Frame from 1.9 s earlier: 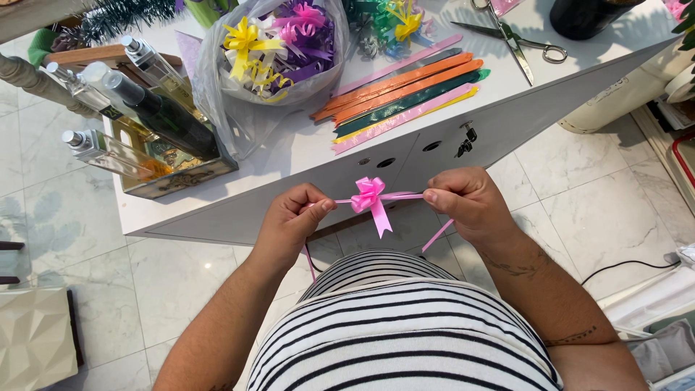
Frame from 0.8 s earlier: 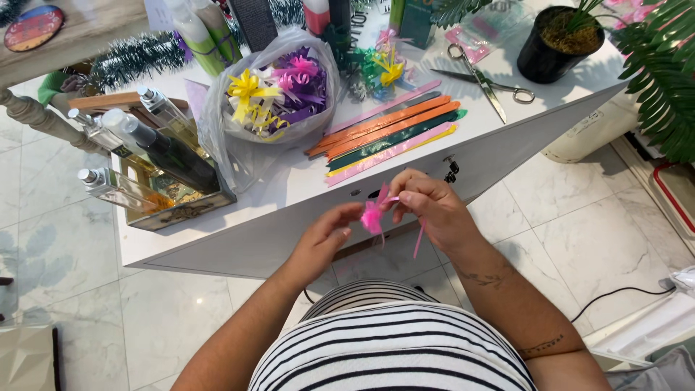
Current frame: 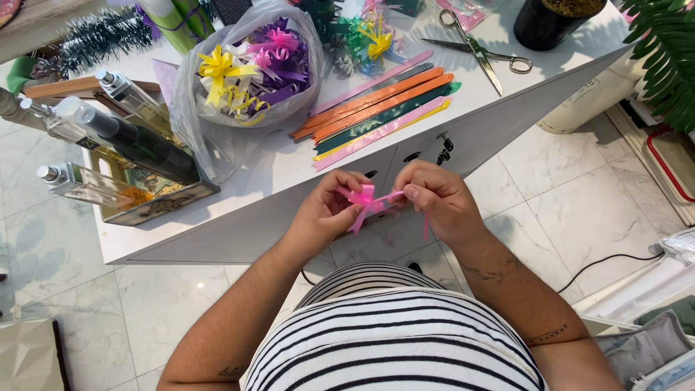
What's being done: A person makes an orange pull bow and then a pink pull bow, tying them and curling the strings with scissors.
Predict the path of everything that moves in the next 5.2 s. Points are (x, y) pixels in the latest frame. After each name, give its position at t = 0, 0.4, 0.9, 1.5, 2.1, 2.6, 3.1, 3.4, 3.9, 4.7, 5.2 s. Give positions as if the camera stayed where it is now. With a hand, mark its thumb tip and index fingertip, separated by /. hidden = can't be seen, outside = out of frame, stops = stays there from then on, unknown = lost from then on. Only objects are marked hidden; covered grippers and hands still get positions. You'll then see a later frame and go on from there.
bright pink pull bow: (364, 201) (361, 204) (359, 203) (389, 183) (431, 161) (433, 168) (419, 167) (401, 178) (363, 172) (379, 81) (440, 44)
metal scissors: (476, 49) (476, 49) (476, 49) (476, 49) (476, 49) (476, 49) (465, 52) (474, 54) (452, 92) (501, 81) (528, 87)
clear packet with pink print: (467, 11) (467, 11) (467, 11) (467, 11) (467, 11) (467, 11) (467, 11) (467, 11) (443, 39) (442, 32) (471, 17)
left hand: (364, 207)/(359, 190) (368, 216)/(354, 190) (369, 215)/(354, 198) (381, 192)/(374, 188) (429, 168)/(416, 166) (440, 172)/(428, 159) (423, 171)/(414, 159) (406, 184)/(393, 176) (369, 178)/(351, 176) (376, 75)/(370, 77) (436, 30)/(430, 31)
right hand: (406, 188)/(424, 214) (412, 202)/(404, 170) (376, 217)/(372, 225) (398, 195)/(394, 190) (455, 167)/(454, 168) (478, 119)/(472, 118) (463, 64)/(473, 54) (470, 64)/(483, 50) (450, 96)/(448, 87) (486, 66)/(475, 76) (519, 66)/(501, 76)

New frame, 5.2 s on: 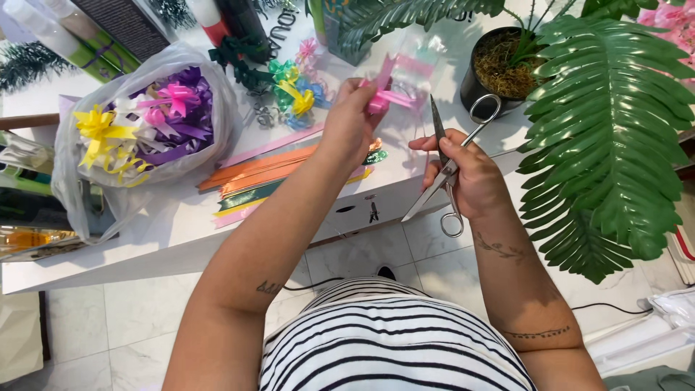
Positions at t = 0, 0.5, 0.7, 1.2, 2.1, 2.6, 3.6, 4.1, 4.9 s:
bright pink pull bow: (377, 98) (352, 157) (307, 188) (264, 244) (251, 288) (227, 287) (166, 279) (189, 290) (208, 294)
metal scissors: (447, 168) (439, 202) (418, 224) (324, 261) (270, 292) (268, 293) (266, 301) (229, 300) (233, 287)
clear packet with pink print: (410, 74) (426, 68) stops
left hand: (372, 83)/(368, 83) (354, 156)/(347, 150) (308, 190)/(295, 183) (271, 247)/(252, 242) (255, 302)/(242, 292) (226, 292)/(208, 294) (167, 275)/(156, 262) (189, 285)/(186, 268) (211, 293)/(213, 274)
right hand: (445, 140)/(429, 146) (432, 203)/(418, 208) (414, 227)/(401, 222) (322, 253)/(318, 243) (249, 298)/(272, 285) (259, 294)/(274, 286) (256, 299)/(271, 284) (215, 322)/(218, 286) (221, 296)/(216, 266)

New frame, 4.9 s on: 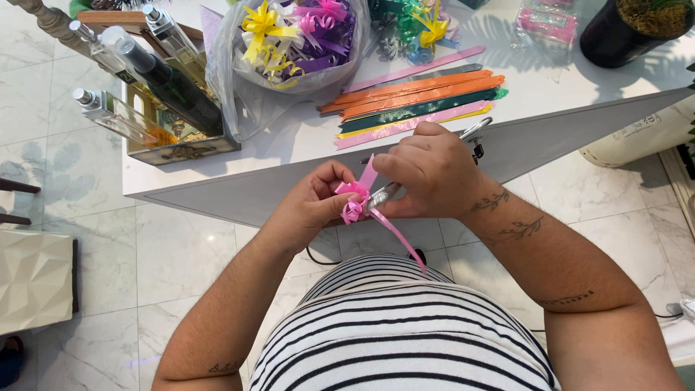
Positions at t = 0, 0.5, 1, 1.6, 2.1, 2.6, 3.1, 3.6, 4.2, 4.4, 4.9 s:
bright pink pull bow: (355, 199) (354, 182) (354, 166) (387, 124) (435, 100) (469, 116) (399, 60) (440, 115) (403, 70) (451, 56) (458, 21)
metal scissors: (402, 182) (423, 191) (498, 211) (535, 169) (534, 138) (527, 107) (514, 168) (498, 119) (518, 166) (512, 166) (532, 162)
left hand: (363, 196)/(357, 183) (363, 179)/(357, 164) (365, 163)/(359, 147) (395, 120)/(391, 116) (438, 99)/(443, 95) (479, 116)/(472, 91) (411, 63)/(394, 57) (453, 107)/(446, 94) (409, 69)/(405, 58) (459, 52)/(458, 39) outside
right hand: (364, 204)/(373, 168) (400, 228)/(410, 183) (492, 252)/(478, 220) (525, 198)/(500, 176) (500, 158)/(502, 123) (484, 120)/(486, 94) (496, 190)/(497, 176) (462, 131)/(463, 113) (491, 178)/(489, 163) (485, 179)/(484, 162) (506, 177)/(502, 142)

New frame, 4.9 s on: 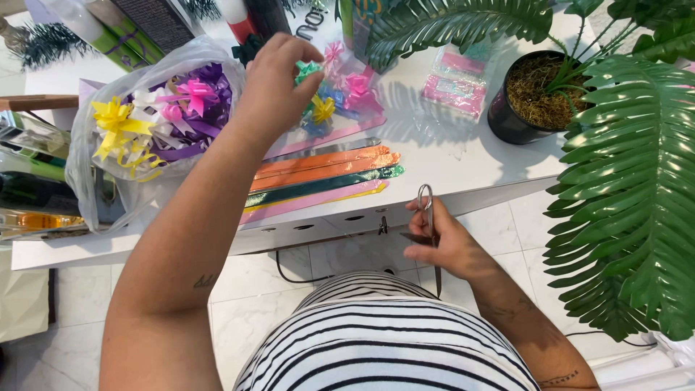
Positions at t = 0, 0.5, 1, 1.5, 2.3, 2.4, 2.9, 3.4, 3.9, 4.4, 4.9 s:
metal scissors: (431, 239) (447, 129) (439, 128) stops
pale pink pull bow ribbon: (320, 140) (320, 140) (320, 140) (316, 142) (314, 141) (313, 144) (292, 189) (332, 228) (378, 230) (384, 232) (379, 235)
left hand: (321, 73)/(319, 65) (293, 193)/(295, 178) (285, 192)/(287, 169) (285, 193)/(282, 171) (303, 216)/(305, 179) (303, 217)/(305, 182) (261, 204)/(280, 165) (335, 223)/(355, 215) (384, 247)/(388, 236) (389, 242)/(392, 237) (375, 236)/(384, 234)
right hand: (404, 252)/(409, 211) (439, 99)/(439, 89) (384, 123)/(375, 115) (380, 129)/(385, 128) (378, 134)/(383, 133) (379, 132)/(387, 132) (360, 220)/(356, 199) (363, 234)/(356, 223) (373, 242)/(376, 240) (386, 243)/(391, 239) (389, 239)/(390, 236)

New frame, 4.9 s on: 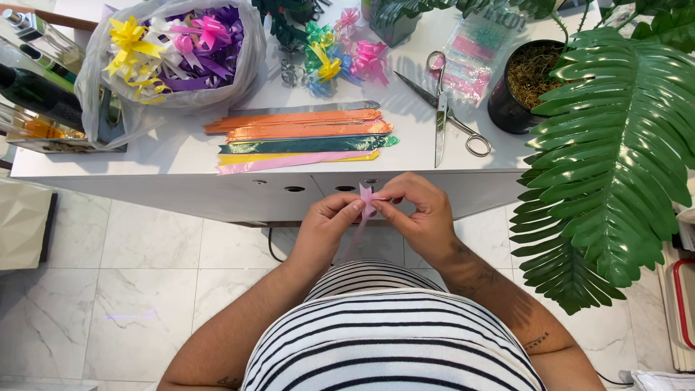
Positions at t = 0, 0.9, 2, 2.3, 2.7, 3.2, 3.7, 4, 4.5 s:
pale pink pull bow ribbon: (366, 203) (358, 202) (308, 202) (272, 210) (245, 230) (231, 249) (216, 241) stops
left hand: (361, 200)/(370, 200) (355, 197)/(361, 192) (310, 215)/(309, 207) (277, 222)/(276, 215) (250, 238)/(249, 236) (244, 241)/(244, 237) (240, 238)/(238, 233) (242, 242)/(240, 238) (244, 234)/(242, 233)
right hand: (373, 201)/(374, 198) (360, 213)/(361, 207) (305, 213)/(302, 211) (269, 221)/(266, 220) (241, 240)/(241, 239) (225, 246)/(227, 246) (225, 239)/(230, 240) (231, 241)/(233, 242) (284, 234)/(287, 238)

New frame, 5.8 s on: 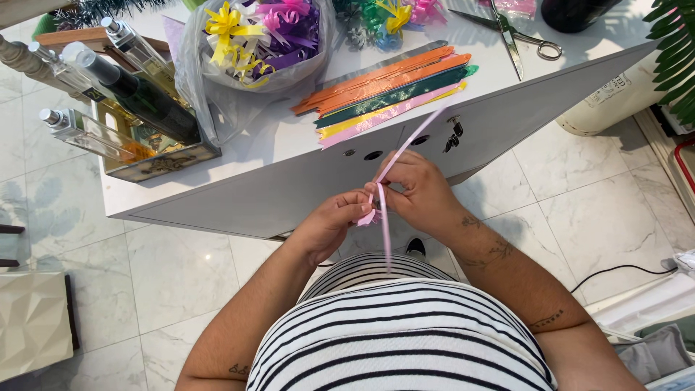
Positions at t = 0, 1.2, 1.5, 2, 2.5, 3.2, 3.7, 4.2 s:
pale pink pull bow ribbon: (368, 211) (390, 227) (359, 181) (376, 181) (387, 209) (385, 217) stops
left hand: (367, 209)/(364, 215) (390, 228)/(389, 226) (351, 175)/(356, 172) (375, 181)/(372, 179) (384, 206)/(383, 207) (381, 214)/(382, 202) (384, 214)/(381, 207) (380, 218)/(377, 214)
right hand: (366, 185)/(375, 191) (393, 175)/(391, 180) (374, 192)/(375, 197) (370, 217)/(368, 211) (393, 199)/(390, 194) (391, 196)/(388, 194) (388, 214)/(381, 205) (399, 213)/(388, 194)

